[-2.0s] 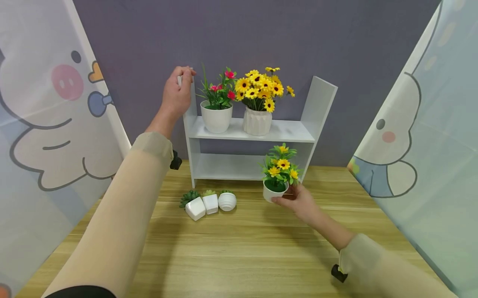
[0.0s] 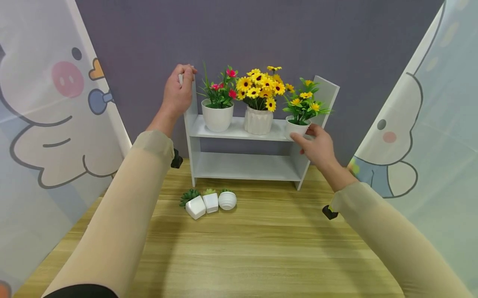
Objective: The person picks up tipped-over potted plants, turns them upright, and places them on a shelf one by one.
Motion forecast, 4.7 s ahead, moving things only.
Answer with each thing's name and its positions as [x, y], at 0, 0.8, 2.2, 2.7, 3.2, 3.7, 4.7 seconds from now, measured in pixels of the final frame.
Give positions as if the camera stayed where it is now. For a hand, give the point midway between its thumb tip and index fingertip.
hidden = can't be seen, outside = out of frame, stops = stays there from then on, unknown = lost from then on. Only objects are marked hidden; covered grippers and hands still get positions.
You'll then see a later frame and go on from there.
right hand: [301, 127] [299, 124] [284, 178] [265, 208] [247, 214] [232, 206] [226, 207]

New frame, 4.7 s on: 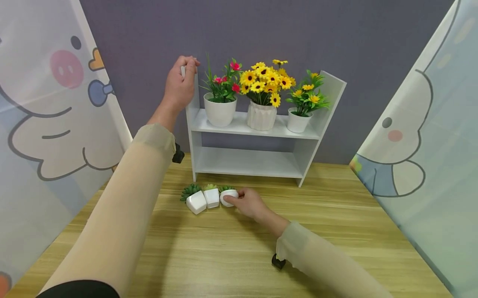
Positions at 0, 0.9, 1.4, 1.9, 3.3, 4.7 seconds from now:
green succulent in round white pot: [229, 196] [234, 203] [234, 203] [248, 189] [288, 164] [288, 163]
right hand: [227, 203] [234, 211] [233, 210] [248, 193] [291, 167] [301, 167]

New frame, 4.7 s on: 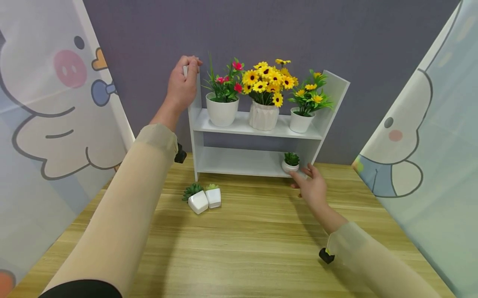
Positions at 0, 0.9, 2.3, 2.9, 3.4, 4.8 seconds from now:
light green succulent in square white pot: [214, 196] [214, 196] [214, 196] [217, 193] [217, 193] [225, 196]
right hand: [303, 167] [262, 198] [214, 199] [218, 194] [214, 195] [228, 202]

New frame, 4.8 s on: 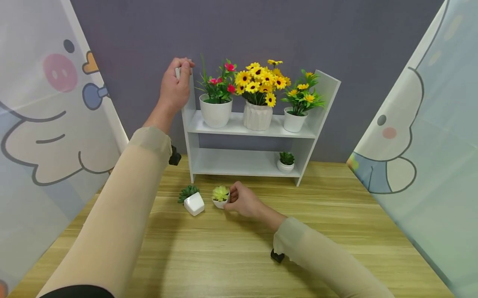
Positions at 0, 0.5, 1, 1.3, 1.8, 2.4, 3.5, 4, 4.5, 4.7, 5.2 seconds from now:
light green succulent in square white pot: [220, 197] [222, 198] [222, 199] [222, 198] [232, 183] [247, 168] [247, 162] stops
right hand: [224, 203] [226, 204] [225, 204] [223, 204] [234, 184] [248, 168] [250, 163] [250, 164] [252, 168] [255, 170] [252, 187]

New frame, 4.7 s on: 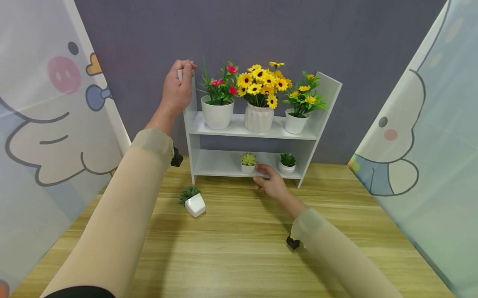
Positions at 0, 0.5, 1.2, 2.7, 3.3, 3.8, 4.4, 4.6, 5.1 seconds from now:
dark green succulent in angular white pot: [193, 202] [193, 202] [193, 202] [195, 201] [195, 201] [197, 200] [203, 201] [204, 201] [210, 202]
right hand: [256, 171] [253, 188] [236, 209] [198, 207] [195, 204] [200, 206] [207, 210] [209, 211] [214, 211]

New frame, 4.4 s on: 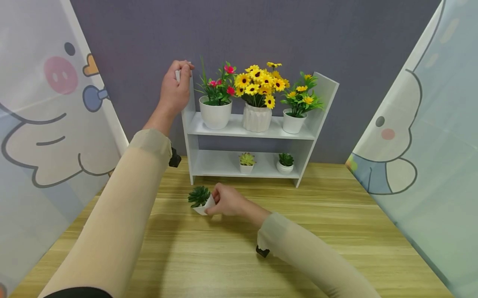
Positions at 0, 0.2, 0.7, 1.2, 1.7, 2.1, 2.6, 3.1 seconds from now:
dark green succulent in angular white pot: [202, 201] [203, 201] [208, 203] [210, 202] [209, 202] [209, 187] [210, 169] [212, 163]
right hand: [205, 210] [207, 211] [212, 211] [214, 210] [212, 208] [211, 190] [213, 171] [214, 165]

